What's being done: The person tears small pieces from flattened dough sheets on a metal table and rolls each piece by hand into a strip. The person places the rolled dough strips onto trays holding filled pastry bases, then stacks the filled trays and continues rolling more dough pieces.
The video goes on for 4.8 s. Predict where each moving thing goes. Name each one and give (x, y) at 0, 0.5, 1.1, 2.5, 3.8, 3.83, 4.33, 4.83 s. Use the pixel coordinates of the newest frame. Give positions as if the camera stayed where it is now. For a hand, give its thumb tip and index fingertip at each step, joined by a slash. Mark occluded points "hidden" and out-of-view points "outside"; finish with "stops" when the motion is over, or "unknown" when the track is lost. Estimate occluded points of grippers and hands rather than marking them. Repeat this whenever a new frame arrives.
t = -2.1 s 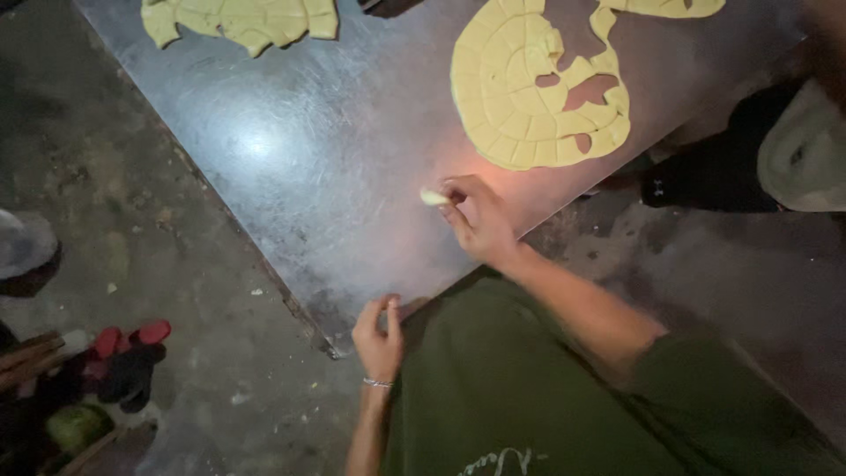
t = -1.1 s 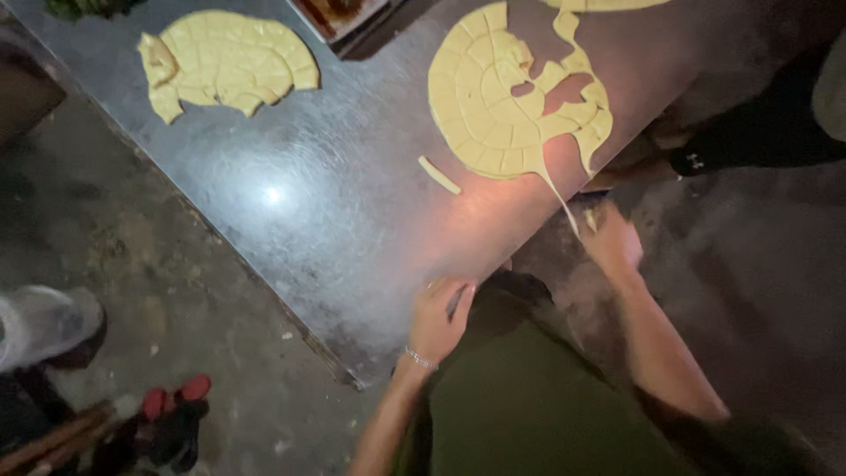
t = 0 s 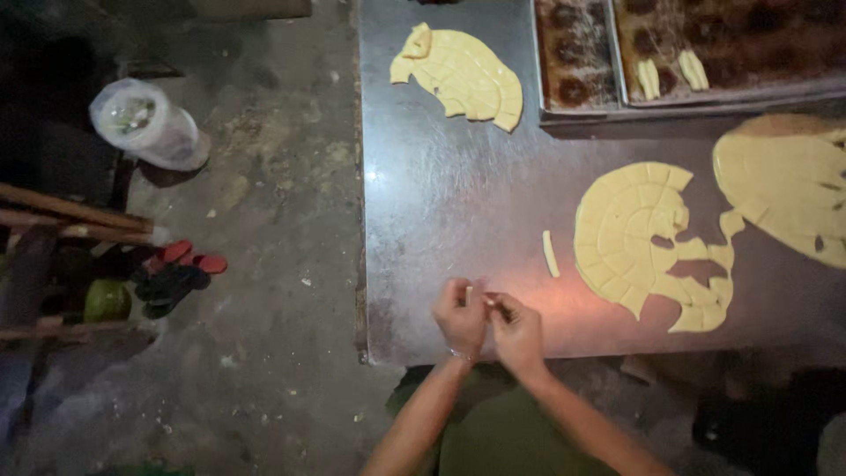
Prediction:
rolled yellow dough strip: (550, 254) (550, 254) (550, 254) (550, 254) (517, 297) (515, 298) (532, 295) (659, 35)
yellow dough piece: (486, 300) (489, 300) (583, 271) (500, 293) (517, 304) (516, 305) (521, 301) (654, 36)
left hand: (479, 282)/(475, 287) (504, 286)/(494, 299) (432, 270)/(457, 286) (425, 360)/(424, 352) (496, 290)/(503, 287) (494, 293)/(503, 288) (484, 300)/(488, 281) (444, 332)/(443, 326)
right hand: (496, 301)/(491, 290) (515, 284)/(499, 293) (512, 306)/(518, 304) (500, 270)/(517, 260) (532, 300)/(533, 292) (534, 303)/(535, 295) (539, 297)/(534, 271) (631, 79)/(652, 57)

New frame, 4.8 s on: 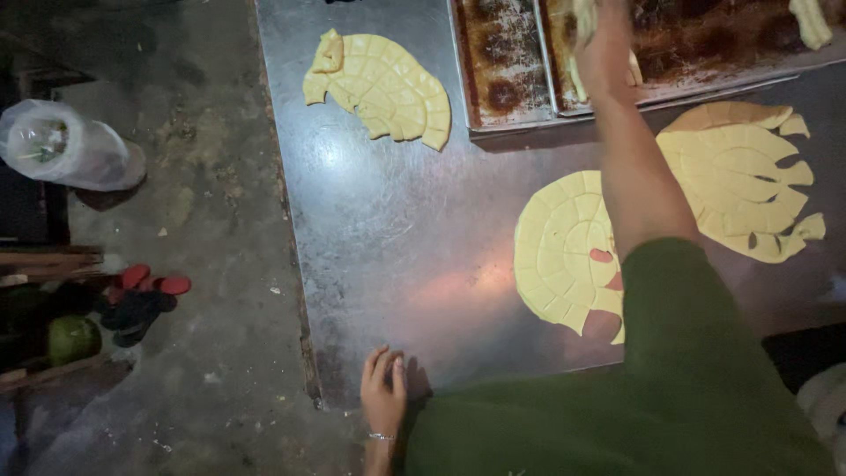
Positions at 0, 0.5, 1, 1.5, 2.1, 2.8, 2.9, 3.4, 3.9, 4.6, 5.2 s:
yellow dough piece: hidden (591, 328) (591, 328) (485, 318) (430, 317) (435, 334) (435, 330) (432, 338) (458, 310) (462, 326) (445, 330)
left hand: (397, 362)/(396, 354) (391, 364)/(391, 357) (459, 359)/(466, 353) (481, 324)/(485, 308) (428, 321)/(426, 312) (426, 336)/(417, 344) (421, 340)/(412, 351) (394, 303)/(412, 323) (450, 352)/(452, 321) (461, 368)/(463, 335) (362, 387)/(365, 383)
right hand: (560, 71)/(580, 44) (569, 324)/(580, 318) (591, 323)/(614, 329) (489, 344)/(501, 321) (440, 327)/(434, 313) (446, 305)/(434, 321) (455, 300)/(441, 322) (468, 320)/(454, 334) (461, 350)/(460, 329) (470, 337)/(470, 322) (442, 303)/(458, 285)

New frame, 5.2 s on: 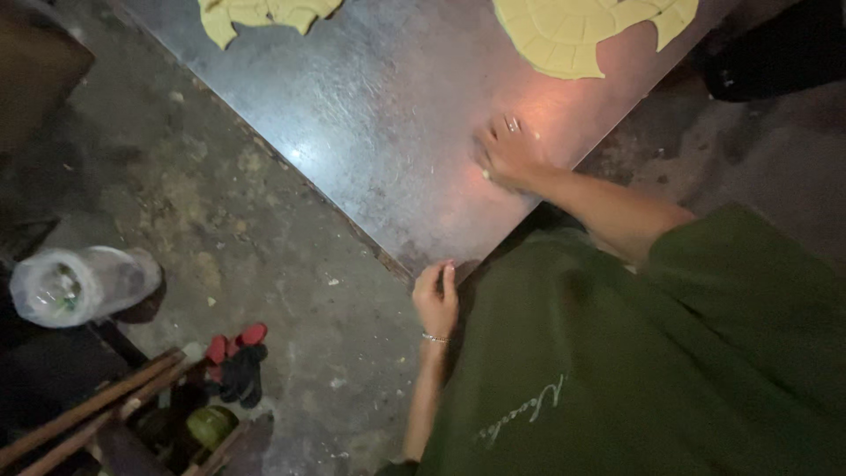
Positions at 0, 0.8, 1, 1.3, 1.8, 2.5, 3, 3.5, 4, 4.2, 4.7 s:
yellow dough piece: (486, 173) (539, 120) (487, 81) stops
yellow dough piece: hidden hidden (580, 64) (582, 69) (647, 183) (495, 126) (469, 158) (500, 178) (489, 145) (478, 137) (484, 178)
left hand: (448, 265)/(449, 261) (499, 212)/(499, 211) (506, 207)/(506, 204) (504, 202)/(504, 199) (502, 228)/(500, 220) (495, 130)/(485, 128) (447, 144)/(449, 152) (467, 176)/(476, 200) (467, 160)/(476, 161) (483, 143)/(454, 125) (514, 210)/(492, 187)
right hand: (466, 149)/(470, 123) (513, 117)/(527, 99) (554, 102)/(559, 74) (567, 78)/(588, 58) (638, 176)/(659, 166) (504, 132)/(492, 111) (482, 157)/(467, 163) (498, 132)/(500, 166) (506, 203)/(499, 174) (487, 149)/(473, 121) (468, 153)/(459, 145)

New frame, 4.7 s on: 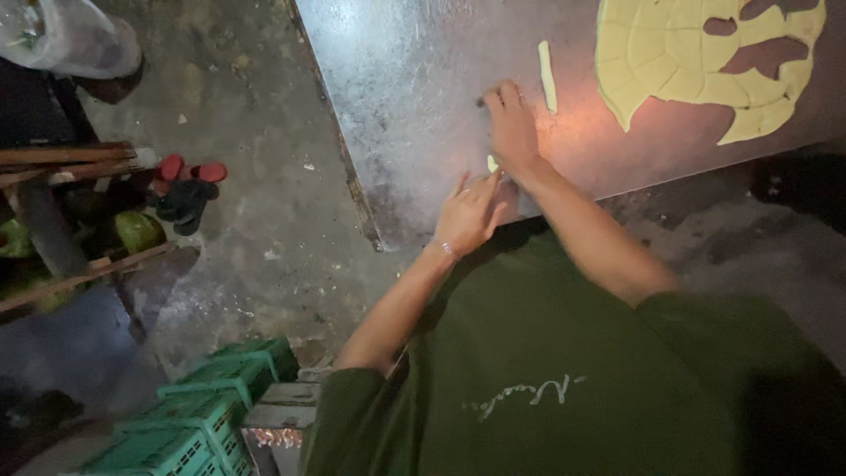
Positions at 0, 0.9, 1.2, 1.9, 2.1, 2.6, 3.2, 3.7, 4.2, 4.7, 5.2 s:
yellow dough piece: (547, 75) (547, 75) (523, 89) (515, 157) (508, 156) outside hidden hidden hidden hidden hidden
yellow dough piece: (493, 163) (502, 157) (512, 159) (519, 164) (512, 163) outside hidden hidden hidden hidden hidden
yellow dough piece: hidden hidden hidden hidden hidden hidden hidden (737, 154) (672, 174) (521, 219) (574, 138)
small yellow dough piece: hidden hidden hidden hidden hidden hidden hidden hidden hidden (483, 137) (552, 57)
left hand: (501, 208)/(495, 175) (431, 214)/(432, 208) (478, 175)/(475, 168) (487, 173)/(495, 156) (492, 169)/(500, 149) (442, 177)/(440, 168) (457, 214)/(455, 208) (493, 176)/(496, 164) (464, 187)/(471, 174) (491, 138)/(494, 134) (531, 154)/(524, 131)
right hand: (494, 130)/(490, 116) (511, 116)/(522, 100) (526, 102)/(534, 88) (540, 158)/(531, 140) (532, 165)/(513, 141) outside outside (736, 147)/(759, 151) (654, 175)/(655, 176) (527, 228)/(524, 213) (577, 150)/(583, 128)

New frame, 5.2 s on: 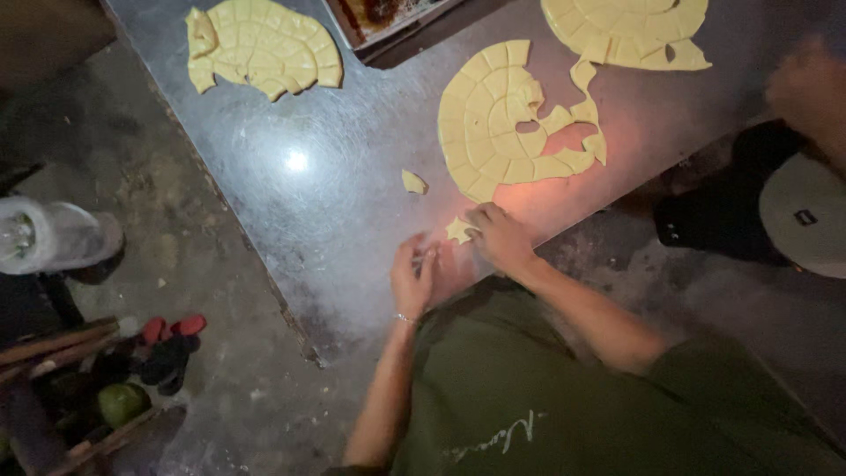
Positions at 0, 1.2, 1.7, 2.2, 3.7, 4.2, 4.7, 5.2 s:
yellow dough piece: (460, 230) (331, 296) (383, 297) (391, 250) (401, 259) (427, 233) (360, 236) (360, 236)
small yellow dough piece: (414, 181) (414, 181) (414, 181) (414, 181) (414, 181) (414, 181) (405, 191) (377, 254)
left hand: (430, 251)/(420, 234) (328, 283)/(336, 282) (357, 272)/(374, 280) (413, 292)/(396, 261) (330, 310)/(328, 302) (400, 312)/(400, 309) (399, 250)/(394, 240) (360, 253)/(359, 252)
right hand: (465, 239)/(464, 220) (356, 284)/(355, 285) (405, 248)/(406, 271) (423, 289)/(413, 267) (383, 243)/(381, 216) (402, 244)/(399, 223) (408, 196)/(411, 185) (392, 254)/(388, 251)

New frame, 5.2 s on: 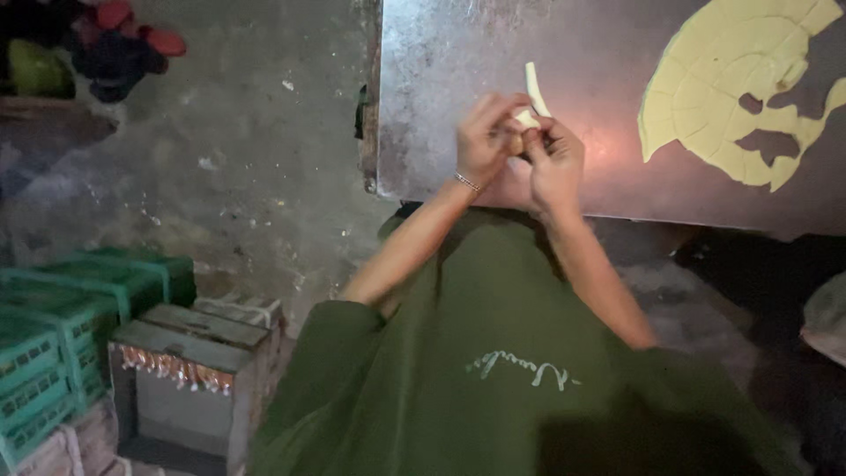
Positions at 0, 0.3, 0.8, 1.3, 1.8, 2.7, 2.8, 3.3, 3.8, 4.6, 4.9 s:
yellow dough piece: (534, 89) (534, 89) (534, 89) (534, 89) (534, 89) (534, 89) (534, 89) (545, 85) (501, 108) outside hidden
small yellow dough piece: (525, 120) (508, 135) (505, 152) (540, 118) (482, 93) (477, 130) (472, 149) (506, 117) (500, 119) outside hidden
left hand: (516, 107)/(515, 104) (508, 110)/(499, 111) (487, 132)/(480, 147) (436, 91)/(450, 95) (481, 121)/(471, 86) (421, 178)/(422, 165) (404, 159)/(403, 147) (539, 92)/(552, 58) (479, 121)/(483, 105) (496, 105)/(479, 75) (490, 109)/(466, 79)
right hand: (524, 131)/(521, 124) (510, 137)/(503, 135) (537, 130)/(515, 159) (489, 154)/(516, 121) (483, 110)/(484, 77) (472, 96)/(490, 78) (465, 110)/(482, 86) (526, 103)/(542, 82) (516, 105)/(519, 97) outside unknown

